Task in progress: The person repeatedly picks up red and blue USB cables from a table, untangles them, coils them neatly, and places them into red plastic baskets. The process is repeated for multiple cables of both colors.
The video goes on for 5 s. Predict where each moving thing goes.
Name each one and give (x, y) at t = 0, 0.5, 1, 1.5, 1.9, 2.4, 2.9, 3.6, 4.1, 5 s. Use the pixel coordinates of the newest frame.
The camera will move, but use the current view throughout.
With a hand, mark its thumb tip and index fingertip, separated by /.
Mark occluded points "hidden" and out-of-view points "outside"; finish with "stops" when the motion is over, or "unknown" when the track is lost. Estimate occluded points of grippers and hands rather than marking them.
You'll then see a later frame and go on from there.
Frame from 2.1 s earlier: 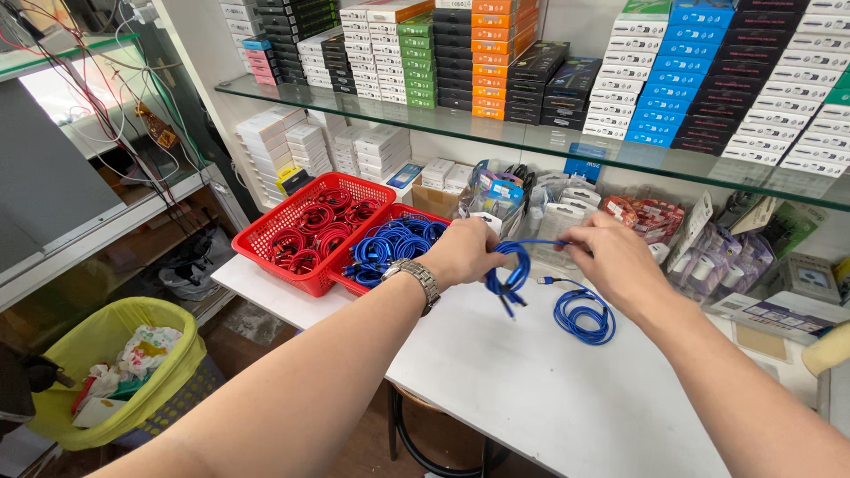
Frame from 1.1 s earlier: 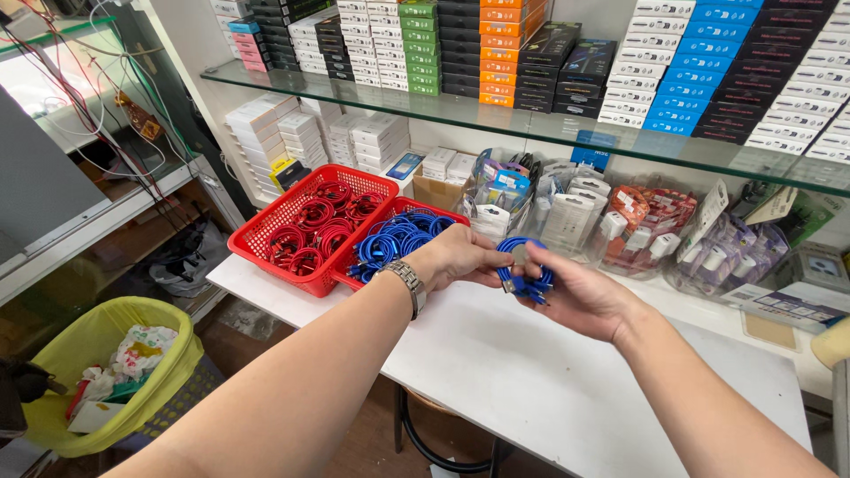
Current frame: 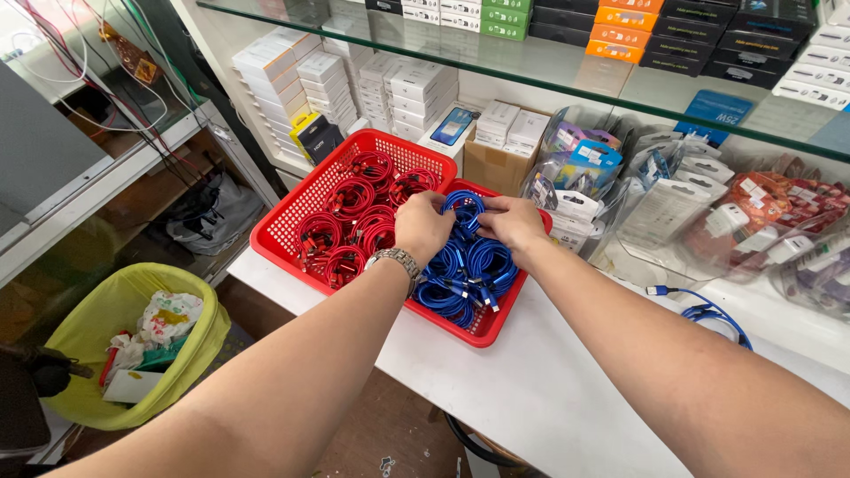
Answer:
blue USB cable: (462, 210) (470, 217) (470, 227) (470, 227) (470, 227) (470, 227) (470, 227) (470, 227) (470, 227) hidden
blue USB cable: (711, 317) (711, 317) (711, 317) (701, 334) (704, 331) outside (771, 322) (706, 347) (626, 325) (729, 399)
left hand: (449, 213)/(441, 200) (456, 223)/(452, 201) (583, 237)/(584, 230) (670, 321)/(672, 321) (721, 352)/(715, 313) (728, 342)/(706, 330) (766, 343)/(748, 314) (726, 343)/(726, 344) (644, 344)/(632, 346) (703, 195)/(731, 214)
right hand: (480, 217)/(480, 202) (483, 225)/(494, 204) (591, 236)/(587, 227) (707, 381)/(715, 359) (756, 349)/(755, 340) outside outside outside outside (820, 405)/(751, 414)

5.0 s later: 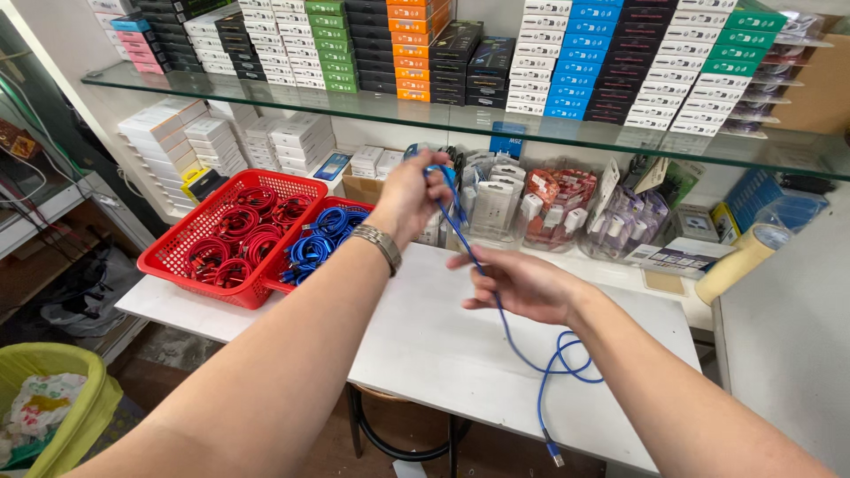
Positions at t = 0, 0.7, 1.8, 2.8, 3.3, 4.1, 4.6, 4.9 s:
blue USB cable: (489, 281) (505, 215) (489, 241) (553, 221) (432, 249) (467, 191) (525, 207) (493, 183)
left hand: (425, 151)/(441, 160) (430, 187)/(434, 196) (473, 187)/(487, 202) (452, 181)/(463, 208) (457, 161)/(472, 168) (466, 107)/(478, 111) (447, 253)/(441, 252) (477, 136)/(480, 148)
right hand: (491, 246)/(472, 266) (562, 230)/(551, 251) (526, 223)/(521, 224) (542, 173)/(533, 184) (440, 272)/(429, 297) (491, 247)/(472, 262) (596, 187)/(582, 180) (548, 237)/(542, 242)

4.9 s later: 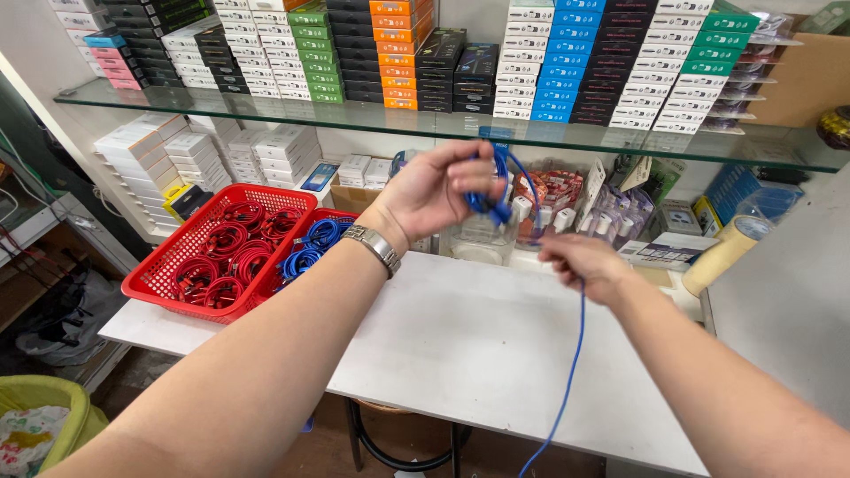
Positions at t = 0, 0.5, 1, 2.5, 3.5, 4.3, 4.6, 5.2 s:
blue USB cable: (494, 189) (495, 201) (486, 134) (472, 226) (463, 222) (489, 237) (498, 256) (428, 243)
left hand: (475, 142)/(479, 154) (462, 197)/(458, 221) (451, 93)/(460, 94) (469, 187)/(466, 210) (474, 206)/(470, 224) (477, 226)/(479, 234) (498, 237)/(496, 249) (433, 232)/(420, 228)
right hand: (544, 239)/(539, 244) (527, 204)/(511, 221) (520, 256)/(501, 262) (504, 222)/(496, 227) (479, 228)/(476, 227) (512, 233)/(505, 231) (504, 249)/(497, 246) (449, 239)/(444, 242)

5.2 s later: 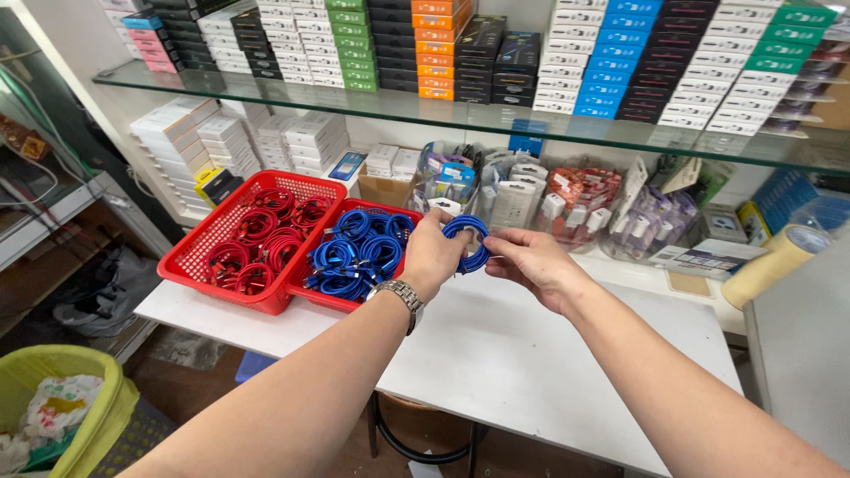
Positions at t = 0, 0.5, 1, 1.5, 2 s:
blue USB cable: (466, 244) (366, 235) (361, 241) (369, 231) (382, 231)
left hand: (472, 233)/(458, 228) (349, 226)/(344, 221) (347, 240)/(345, 230) (355, 213)/(346, 200) (381, 221)/(380, 214)
right hand: (489, 242)/(483, 243) (383, 230)/(388, 222) (376, 239)/(380, 229) (383, 206)/(386, 207) unknown

